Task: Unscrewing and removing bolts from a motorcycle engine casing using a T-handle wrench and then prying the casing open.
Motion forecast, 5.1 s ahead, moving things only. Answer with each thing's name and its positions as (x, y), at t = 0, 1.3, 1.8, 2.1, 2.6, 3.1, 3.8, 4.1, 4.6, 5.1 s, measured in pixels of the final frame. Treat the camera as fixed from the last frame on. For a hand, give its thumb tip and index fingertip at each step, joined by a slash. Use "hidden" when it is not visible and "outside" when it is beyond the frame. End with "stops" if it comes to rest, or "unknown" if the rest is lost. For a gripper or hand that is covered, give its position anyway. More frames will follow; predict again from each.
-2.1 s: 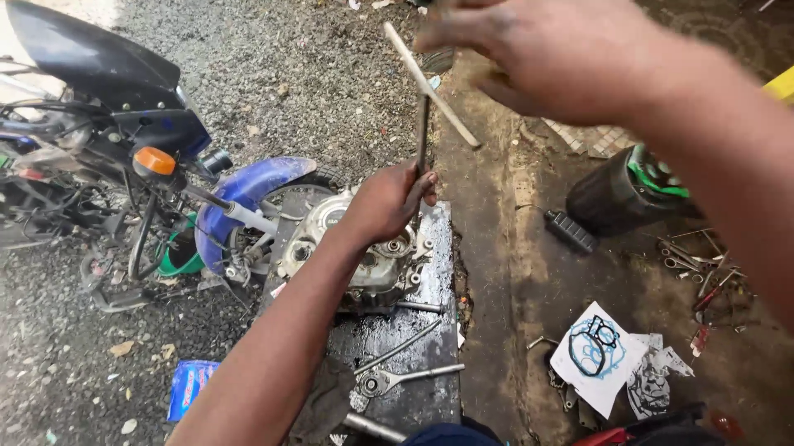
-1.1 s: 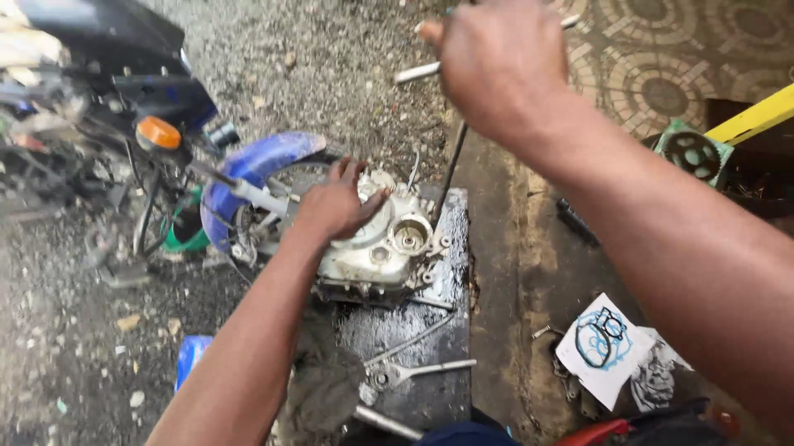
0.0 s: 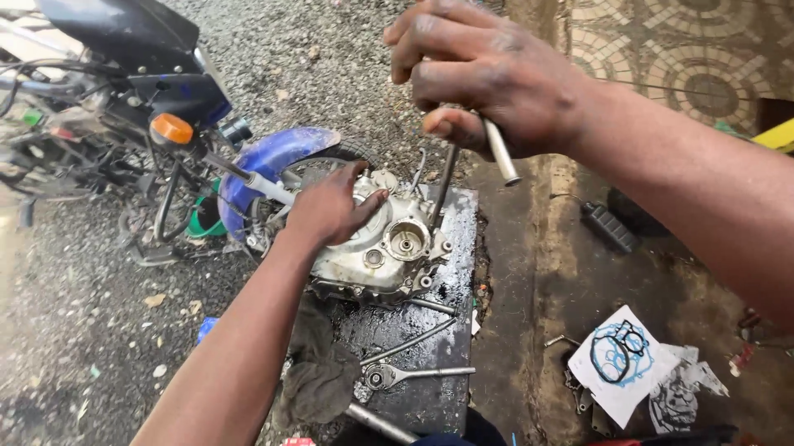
metal T-handle wrench: (453, 151) (433, 143) (438, 139) (433, 140) (444, 136) (471, 182) (432, 203) (416, 229) (428, 227) (412, 234)
silver motorcycle engine casing: (367, 242) (364, 228) (364, 230) (365, 231) (357, 237) (351, 247) stops
left hand: (390, 191)/(366, 164) (379, 264)/(354, 167) (383, 263)/(353, 169) (381, 266)/(352, 169) (379, 263)/(351, 167) (456, 292)/(469, 246) (420, 266)/(423, 256) (290, 213)/(300, 208) (352, 289)/(308, 211) (356, 306)/(295, 224)
right hand: (433, 132)/(437, 111) (416, 142)/(448, 104) (409, 132)/(461, 97) (401, 110)/(470, 95) (417, 99)/(479, 88) (463, 169)/(499, 133) (430, 204)/(419, 177) (384, 213)/(439, 186) (402, 177)/(469, 179) (378, 158)/(466, 178)

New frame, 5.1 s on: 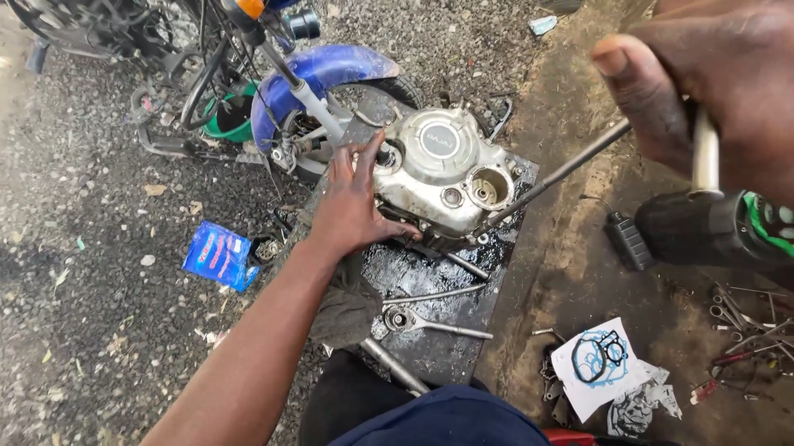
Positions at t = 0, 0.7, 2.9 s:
metal T-handle wrench: (581, 159) (574, 155) (504, 133)
left hand: (419, 236)/(381, 132) (429, 234)/(377, 138) (437, 219)/(436, 207)
right hand: (597, 53)/(679, 109) (607, 43)/(686, 98) (478, 78)/(546, 70)

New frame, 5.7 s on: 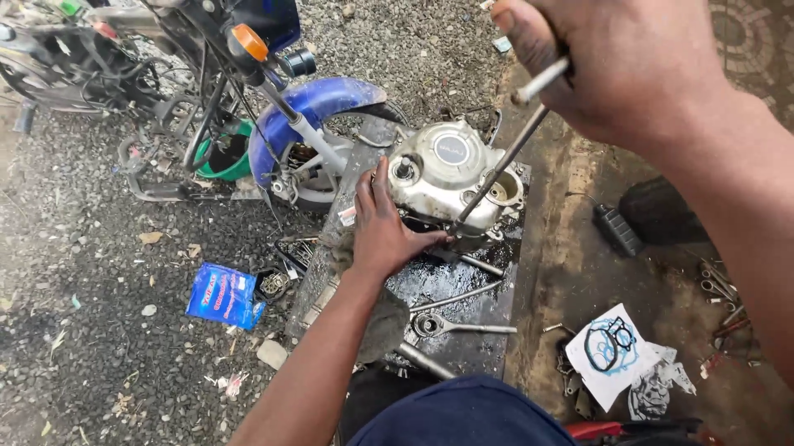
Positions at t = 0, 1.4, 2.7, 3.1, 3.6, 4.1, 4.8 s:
metal T-handle wrench: (519, 142) (511, 135) (514, 153) (512, 153) (512, 149) (449, 118) (446, 120)
left hand: (448, 241)/(378, 158) (448, 235)/(375, 156) (436, 228)/(366, 170) (436, 226)/(365, 171) (436, 226)/(366, 172) (411, 210)/(406, 198) (417, 226)/(382, 166)
right hand: (507, 19)/(551, 43) (507, 105)/(536, 66) (498, 56)/(576, 98) (494, 46)/(577, 90) (489, 44)/(562, 100) unknown

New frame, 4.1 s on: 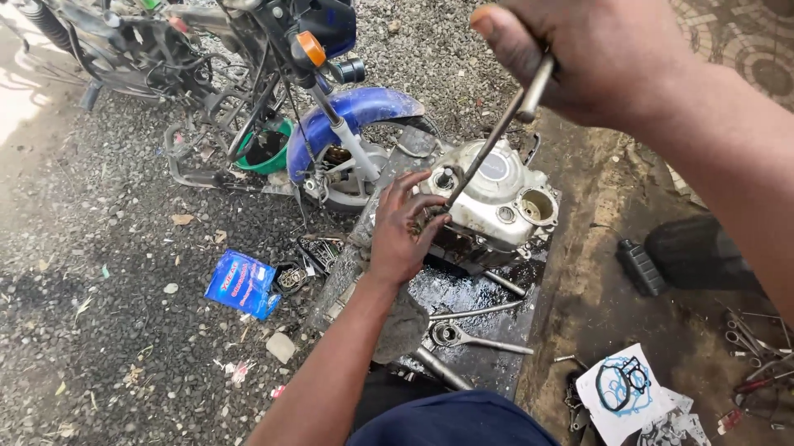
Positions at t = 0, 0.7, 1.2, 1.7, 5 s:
metal T-handle wrench: (496, 134) (498, 134) (500, 134) (484, 136) (440, 83)
left hand: (448, 217)/(444, 205) (450, 233)/(421, 172) (443, 232)/(417, 171) (450, 236)/(424, 176) (416, 171)/(420, 160)

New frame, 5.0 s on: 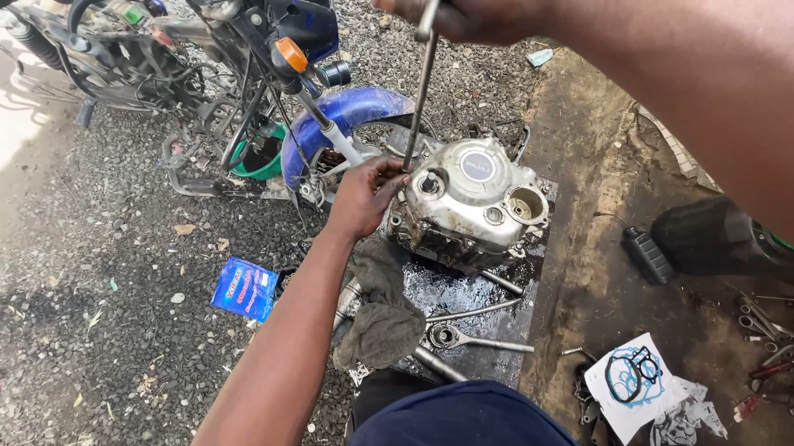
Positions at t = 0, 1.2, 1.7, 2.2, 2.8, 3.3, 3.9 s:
metal T-handle wrench: (422, 89) hidden hidden (465, 60) (465, 72) (451, 76) (461, 78)
left hand: (404, 181)/(407, 169) (441, 236)/(398, 191) (447, 237)/(403, 190) (426, 148)/(434, 138) (438, 156)/(442, 152) (438, 158)/(442, 153) (427, 164)/(438, 156)

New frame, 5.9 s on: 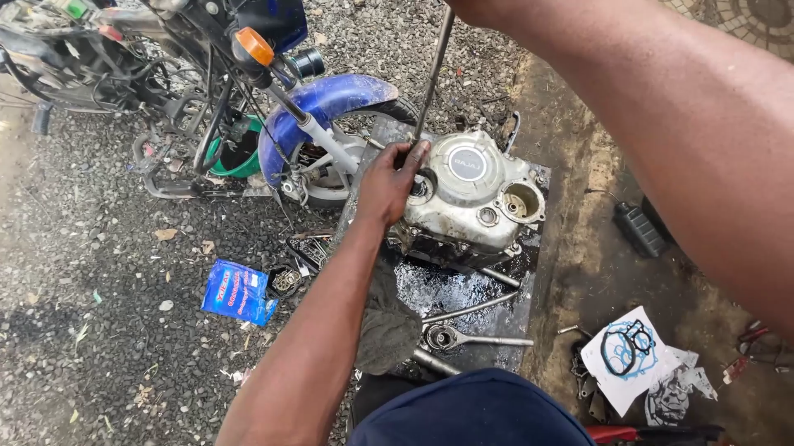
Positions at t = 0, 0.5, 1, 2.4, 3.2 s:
metal T-handle wrench: (437, 62) (452, 48) (612, 55) (548, 250) (510, 252)
silver motorcycle engine casing: (464, 198) (464, 198) (462, 205) (505, 208) (497, 266)
left hand: (432, 148)/(422, 156) (429, 147)/(424, 158) (427, 153)/(423, 148) (497, 149)/(487, 162) (498, 215)/(465, 208)

